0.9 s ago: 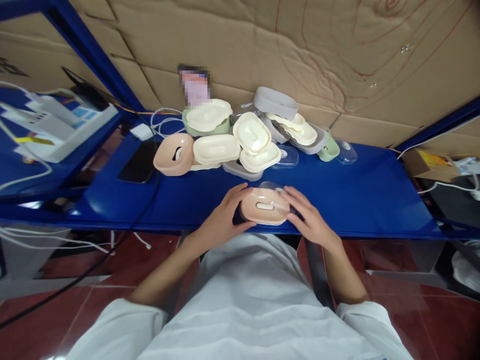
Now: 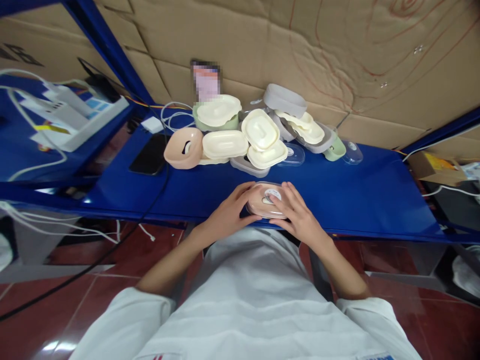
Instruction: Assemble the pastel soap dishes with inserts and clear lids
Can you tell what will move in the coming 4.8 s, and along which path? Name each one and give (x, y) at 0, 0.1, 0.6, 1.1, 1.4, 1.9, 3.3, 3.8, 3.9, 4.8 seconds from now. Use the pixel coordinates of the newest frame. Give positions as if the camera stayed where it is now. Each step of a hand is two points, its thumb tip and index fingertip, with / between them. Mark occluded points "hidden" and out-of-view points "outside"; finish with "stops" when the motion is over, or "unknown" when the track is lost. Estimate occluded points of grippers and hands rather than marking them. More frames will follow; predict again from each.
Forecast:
pink soap dish: (268, 201) (268, 201) (269, 201) (269, 202) (268, 202) (268, 201) (348, 181) stops
clear lid with sticker: (270, 197) (270, 197) (271, 198) (270, 199) (270, 199) (269, 198) (352, 178) stops
gray soap dish: (250, 168) (250, 168) (250, 168) (250, 168) (250, 168) (250, 168) (245, 178) (265, 187) (270, 189) (267, 194)
cream oval insert tray: (260, 131) (260, 131) (260, 131) (260, 131) (260, 131) (260, 131) (290, 180) (273, 201) (270, 203) hidden
left hand: (260, 217)/(262, 186) (261, 217)/(262, 186) (262, 217)/(262, 184) (260, 218)/(260, 186) (261, 217)/(259, 186) (260, 217)/(258, 187) (241, 192)/(244, 188) (252, 203)/(256, 192) (255, 207)/(262, 196) (255, 209)/(256, 201)
right hand: (272, 222)/(269, 196) (271, 221)/(271, 196) (272, 220)/(273, 195) (274, 222)/(274, 199) (275, 222)/(271, 198) (275, 221)/(273, 197) (295, 192)/(292, 186) (277, 208)/(270, 198) (277, 209)/(271, 193) (290, 181)/(287, 161)

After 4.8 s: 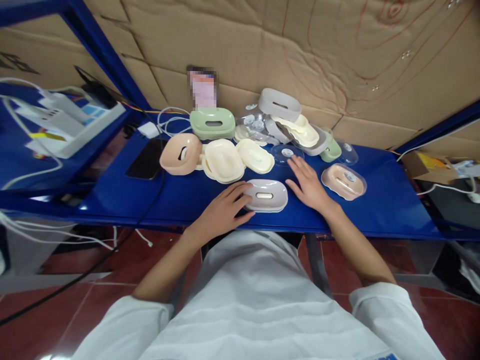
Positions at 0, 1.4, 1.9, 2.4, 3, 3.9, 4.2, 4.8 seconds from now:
pink soap dish: (343, 182) (343, 182) (343, 182) (352, 183) (356, 187) stops
clear lid with sticker: (347, 179) (347, 179) (347, 179) (355, 180) (361, 183) stops
gray soap dish: (265, 196) (283, 193) (384, 189) stops
clear lid with sticker: (287, 156) (288, 191) (386, 186) stops
pink soap dish: (181, 154) (181, 154) (181, 154) (181, 154) (181, 154) (187, 154) (220, 156) (274, 187)
cream oval insert tray: (223, 160) (223, 160) (223, 160) (227, 161) (250, 179) (295, 175) (290, 183) (276, 201)
cream oval insert tray: (255, 157) (255, 157) (255, 157) (255, 157) (274, 163) stops
left hand: (253, 211)/(254, 204) (252, 215)/(257, 188) (252, 212)/(256, 200) (240, 192)/(242, 181) (241, 199)/(248, 196) (193, 167)/(189, 160) (215, 181)/(214, 170) (254, 204)/(265, 193)
right hand: (287, 183)/(284, 163) (288, 214)/(289, 188) (371, 185)/(392, 178) (348, 193)/(351, 180) (282, 178)/(277, 177) (301, 190)/(297, 187) (291, 198)/(292, 191) (284, 208)/(281, 194)

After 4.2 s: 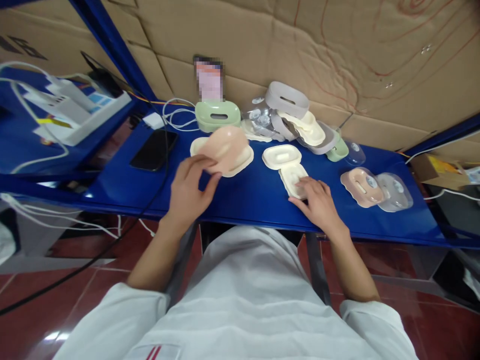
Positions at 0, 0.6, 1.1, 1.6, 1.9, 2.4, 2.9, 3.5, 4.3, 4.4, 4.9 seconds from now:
pink soap dish: (223, 149) (277, 184) (278, 188) (276, 189) (272, 194) (271, 193) (272, 191) (274, 193) (372, 159) (370, 156) (365, 154)
cream oval insert tray: (294, 181) (277, 199) hidden hidden hidden hidden hidden hidden hidden hidden hidden
clear lid with sticker: (355, 154) (355, 154) (355, 154) (360, 155) (362, 156) (270, 189) (272, 188) (275, 189) (376, 156) (374, 153) (368, 150)
cream oval insert tray: (238, 161) (238, 161) (238, 161) (238, 161) (238, 161) (238, 161) (238, 161) (238, 161) (244, 175) (247, 178) (243, 174)
left hand: (218, 175)/(217, 164) (256, 200)/(268, 190) (260, 206)/(269, 193) (261, 207)/(267, 195) (260, 206)/(260, 197) (259, 205)/(264, 178) (259, 206)/(265, 178) (259, 205)/(266, 182) (248, 191)/(251, 182) (249, 193)/(252, 187) (245, 189)/(246, 184)
right hand: (293, 196)/(294, 189) (286, 206)/(284, 192) (315, 183)/(313, 169) unknown

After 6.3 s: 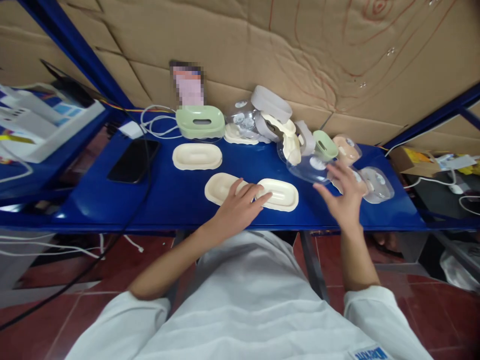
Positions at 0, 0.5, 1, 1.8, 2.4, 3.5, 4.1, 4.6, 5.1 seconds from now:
gray soap dish: (305, 139) (305, 139) (305, 135) (266, 198) (264, 193) (264, 198) (272, 195) (377, 156) (366, 157)
clear lid with sticker: (311, 168) (305, 182) (305, 182) (305, 182) (305, 182) (266, 195) (274, 192) (379, 153) (368, 154)
cream oval insert tray: (226, 190) (222, 191) (210, 186) (210, 186) (210, 186) (210, 186) (210, 186) (206, 186) (245, 188)
left hand: (258, 205)/(269, 196) (231, 211)/(235, 198) (258, 215)/(264, 206) (253, 213)/(260, 201) (251, 209)/(257, 198) (253, 212)/(253, 187) (254, 212)/(254, 189) (232, 199)/(230, 190) (237, 204)/(243, 193)
right hand: (319, 181)/(329, 161) (290, 206)/(288, 188) (307, 146)/(315, 134) (285, 199)/(280, 181) (272, 213)/(260, 201) (273, 213)/(269, 193) (283, 211)/(284, 188) (378, 152)/(386, 152) (311, 154)/(313, 142)

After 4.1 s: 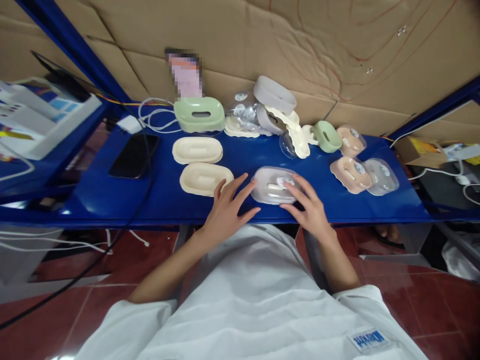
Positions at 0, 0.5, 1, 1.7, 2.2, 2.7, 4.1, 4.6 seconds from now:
gray soap dish: (275, 187) (382, 146) (373, 147) stops
clear lid with sticker: (277, 184) (385, 143) (375, 144) stops
cream oval insert tray: (206, 180) (208, 178) (247, 180) (253, 197) (256, 202) (256, 205) hidden hidden
green soap dish: (326, 136) (326, 136) (328, 132) (261, 179) (254, 186) (254, 189) (254, 191) (304, 172)
clear lid with sticker: (288, 146) (288, 146) (288, 146) (288, 146) (288, 145) (289, 167) (255, 187) (308, 168)
left hand: (256, 206)/(256, 182) (234, 192)/(231, 184) (239, 198)/(245, 187) (244, 202)/(247, 180) (245, 202)/(251, 194) (246, 204)/(251, 195) (247, 206)/(246, 190) (248, 207)/(251, 189)
right hand: (286, 204)/(287, 180) (383, 143)/(391, 143) (314, 146)/(316, 134) (281, 198)/(272, 187) (284, 173)/(282, 160) (304, 164)/(298, 162) (266, 211)/(252, 202) (307, 192)/(321, 167)

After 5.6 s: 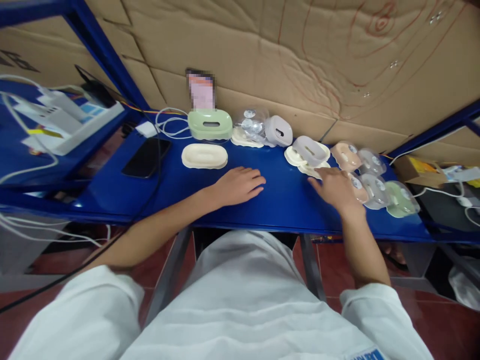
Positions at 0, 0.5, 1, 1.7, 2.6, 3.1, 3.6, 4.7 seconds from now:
gray soap dish: (311, 151) (302, 156) (278, 160) (264, 163) (262, 169) (257, 170) (258, 171) (265, 173)
cream oval insert tray: (312, 171) (273, 174) (263, 174) (265, 176) hidden hidden hidden hidden
cream oval insert tray: (295, 157) (295, 157) (295, 157) (295, 157) (283, 157) (291, 163) stops
clear lid with sticker: (252, 120) (252, 120) (252, 120) (252, 120) (252, 120) (252, 120) (255, 123) (265, 169)
left hand: (261, 188)/(263, 185) (265, 185)/(266, 181) (258, 182)/(265, 166) (260, 180)/(265, 152) (254, 183)/(261, 148) (249, 186)/(258, 155) (251, 186)/(258, 158) (256, 190)/(262, 147)
right hand: (314, 177)/(316, 172) (292, 161)/(293, 152) (277, 174)/(272, 163) (261, 177)/(255, 166) (288, 166)/(284, 162) (294, 159)/(292, 158) (250, 134)/(252, 113) (276, 182)/(271, 166)

